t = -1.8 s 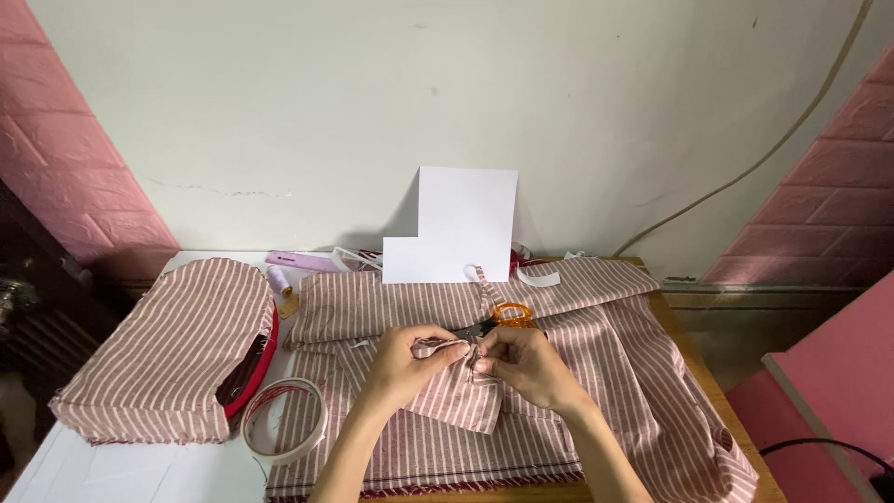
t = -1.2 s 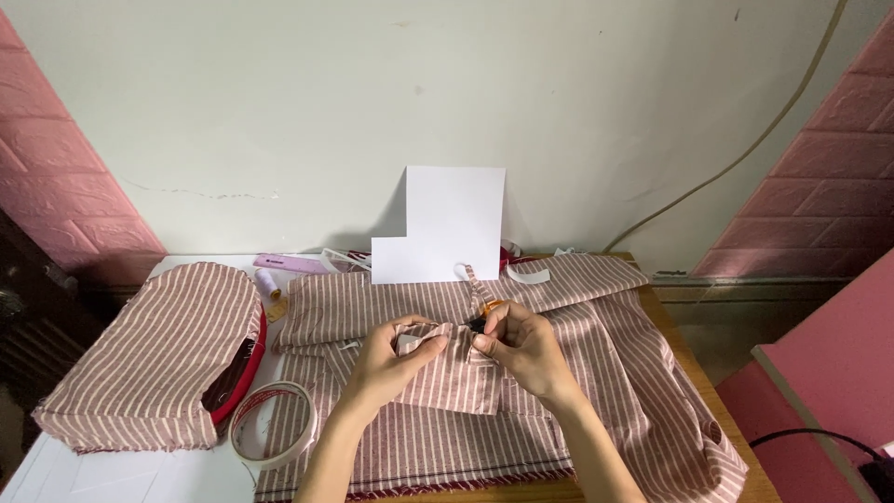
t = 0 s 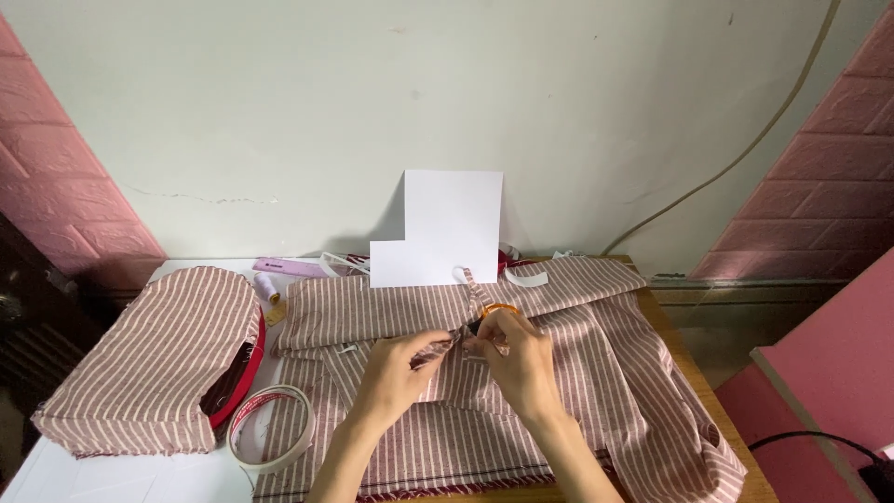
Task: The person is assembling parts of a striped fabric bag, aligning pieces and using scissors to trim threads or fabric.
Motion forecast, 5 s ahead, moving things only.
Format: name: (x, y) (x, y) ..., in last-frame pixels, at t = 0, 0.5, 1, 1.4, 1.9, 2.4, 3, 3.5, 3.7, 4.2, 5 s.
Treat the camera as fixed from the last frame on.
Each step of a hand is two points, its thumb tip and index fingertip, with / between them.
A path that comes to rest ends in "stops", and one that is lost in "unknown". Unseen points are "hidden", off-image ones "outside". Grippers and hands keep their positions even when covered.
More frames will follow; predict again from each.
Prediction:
left hand: (442, 358)/(447, 333) (445, 339)/(449, 327) (449, 350)/(440, 357) (440, 332)/(431, 352) (445, 336)/(446, 333) (444, 340)/(448, 330) (446, 337)/(443, 329) (454, 343)/(457, 348) (434, 332)/(435, 345) (440, 337)/(434, 352) (437, 343)/(433, 354)
right hand: (479, 340)/(479, 340) (479, 338)/(490, 336) (471, 349)/(502, 344) (476, 338)/(505, 340) (478, 339)/(493, 347) (474, 337)/(498, 346) (472, 335)/(502, 345) (473, 341)/(491, 344) (482, 329)/(476, 327) (473, 355)/(468, 346) (456, 347)/(451, 331)

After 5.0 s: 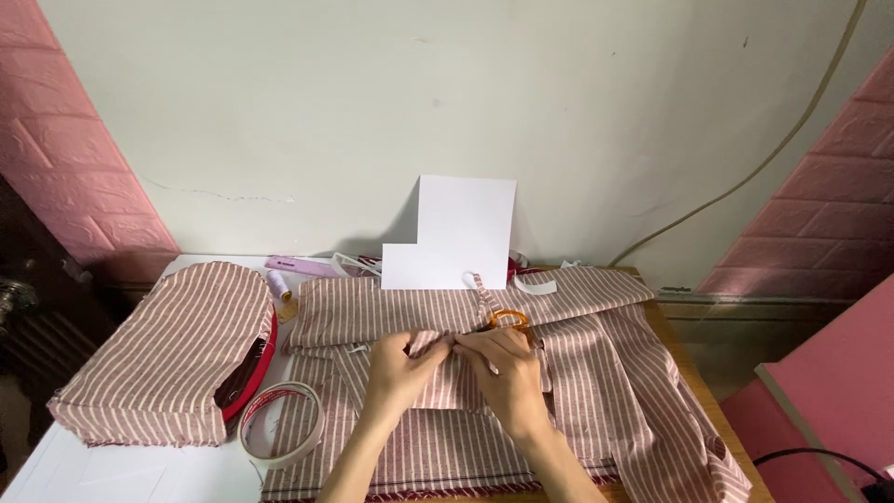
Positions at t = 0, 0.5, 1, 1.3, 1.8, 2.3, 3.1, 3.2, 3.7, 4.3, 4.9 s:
small folded striped fabric piece: (448, 377) (453, 382) (444, 378) (446, 382) (448, 382) (441, 359) (441, 374) (443, 376) (442, 380) stops
left hand: (446, 350)/(441, 360) (464, 355)/(456, 374) (453, 353)/(430, 372) (456, 357)/(443, 375) (458, 358)/(440, 379) (438, 333)/(419, 359) (443, 350)/(441, 347) (445, 355)/(443, 349) (442, 357)/(432, 374) (450, 362)/(432, 378) (450, 359)/(441, 369)
right hand: (465, 354)/(460, 338) (488, 351)/(476, 349) (469, 349)/(464, 346) (471, 357)/(465, 349) (466, 360)/(468, 351) (477, 350)/(472, 342) (452, 359)/(453, 340) (460, 354)/(457, 342) (480, 353)/(467, 351) (462, 368)/(462, 359) (465, 361)/(458, 350)

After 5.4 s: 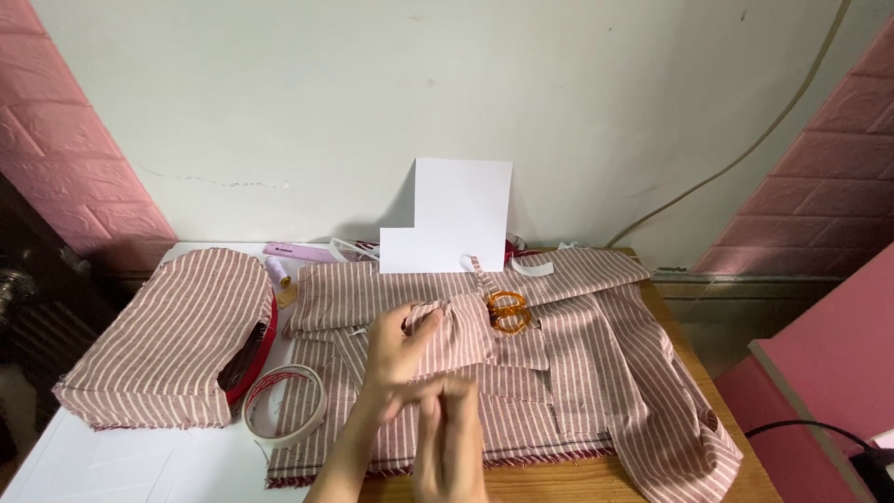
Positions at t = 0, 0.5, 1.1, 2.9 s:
small folded striped fabric piece: (450, 334) (443, 327) (447, 324) (422, 398)
left hand: (440, 313)/(433, 338) (434, 303)/(425, 327) (421, 313)/(421, 312) unknown
right hand: (430, 400)/(408, 391) (480, 367)/(470, 370) (477, 308)/(484, 305) (454, 383)/(457, 398)

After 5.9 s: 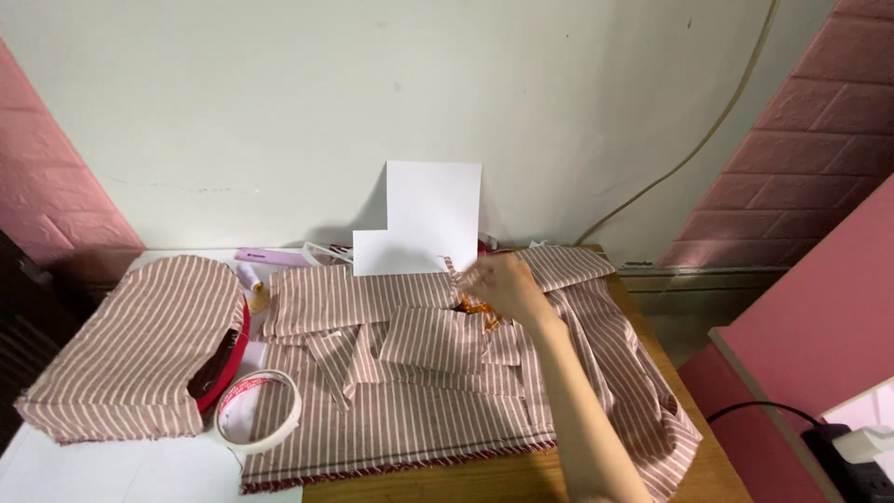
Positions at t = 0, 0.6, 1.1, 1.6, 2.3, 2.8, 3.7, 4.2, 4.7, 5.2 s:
small folded striped fabric piece: (433, 340) (440, 345) (423, 326) (403, 312) (383, 306) (400, 302) (423, 310) (421, 317) (422, 319) (426, 325)
left hand: (531, 485)/(519, 491) (428, 327)/(385, 322) (409, 309)/(392, 299) (370, 279)/(366, 283) (354, 270)/(347, 273) (368, 277)/(374, 286) (405, 285)/(409, 281) (405, 293)/(417, 289) (422, 305)/(416, 293) (423, 310)/(421, 307)
right hand: (466, 298)/(468, 285) (488, 339)/(490, 341) (484, 347)/(490, 347) (441, 348)/(450, 307) (527, 269)/(526, 257) (566, 255)/(566, 234) (437, 314)/(433, 315) (440, 311)/(437, 316) (438, 318)/(435, 312) (441, 320)/(436, 311)

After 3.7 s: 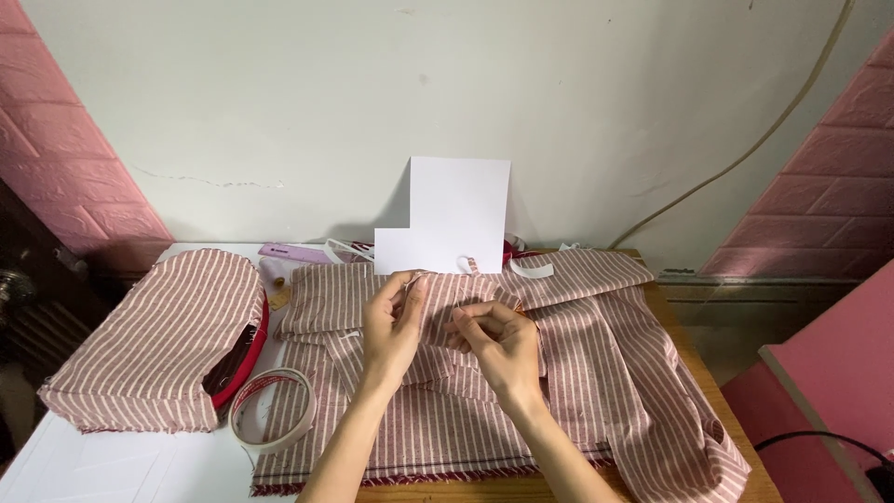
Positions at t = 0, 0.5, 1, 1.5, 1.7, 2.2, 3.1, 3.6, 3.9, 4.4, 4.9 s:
small folded striped fabric piece: (444, 310) (441, 318) (442, 321) (446, 327) (447, 327) (450, 346) (448, 343) (449, 342) (446, 350) (435, 355) (447, 368)
left hand: (425, 284)/(430, 280) (425, 292)/(438, 289) (443, 306)/(437, 292) (444, 311)/(442, 307) (440, 313)/(436, 319) (451, 319)/(447, 314) (453, 313)/(449, 302) (446, 303)/(448, 308) (451, 312)/(453, 312) (449, 311)/(439, 307) (453, 317)/(451, 321)
right hand: (458, 316)/(454, 317) (462, 313)/(458, 318) (459, 320)/(456, 314) (463, 323)/(457, 313) (468, 324)/(460, 315) (473, 327)/(468, 320) (462, 328)/(461, 317) (467, 327)/(465, 318) (464, 332)/(464, 322) (449, 335)/(451, 326) (458, 327)/(464, 314)

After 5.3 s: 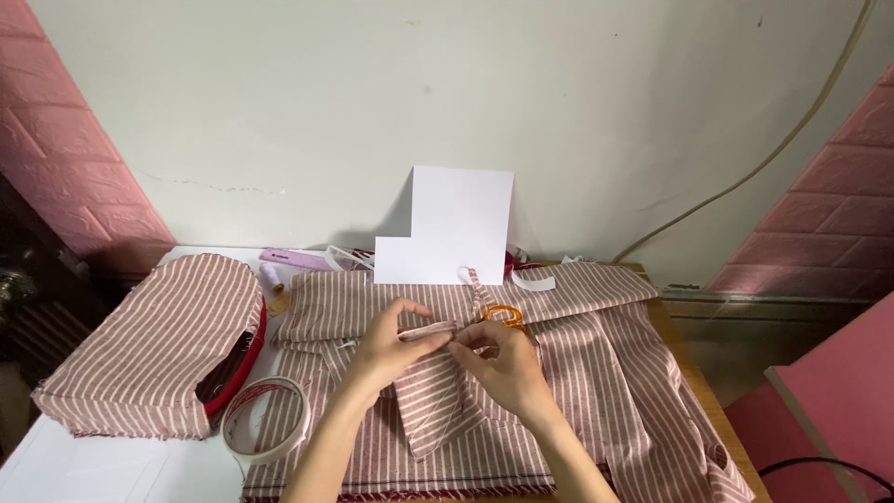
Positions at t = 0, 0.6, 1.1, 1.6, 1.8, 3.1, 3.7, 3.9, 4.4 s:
small folded striped fabric piece: (433, 391) (431, 358) (431, 363) (422, 374) (422, 376) (403, 334) (428, 354) (433, 356) (478, 307)
sewing needle with thread: (450, 342) (459, 325) (459, 327) (468, 332) (490, 321) (443, 363) hidden hidden hidden
left hand: (446, 338)/(429, 319) (439, 322)/(436, 317) (456, 338)/(444, 324) (456, 359)/(447, 331) (448, 364)/(442, 334) (407, 297)/(402, 294) (438, 311)/(431, 302) (445, 312)/(438, 299) (450, 343)/(446, 320)
right hand: (452, 349)/(453, 345) (458, 329)/(463, 323) (456, 333)/(459, 324) (477, 337)/(471, 333) (524, 309)/(520, 308) (455, 377)/(447, 376) (470, 325)/(475, 314) (436, 350)/(451, 354) (471, 309)/(483, 336)

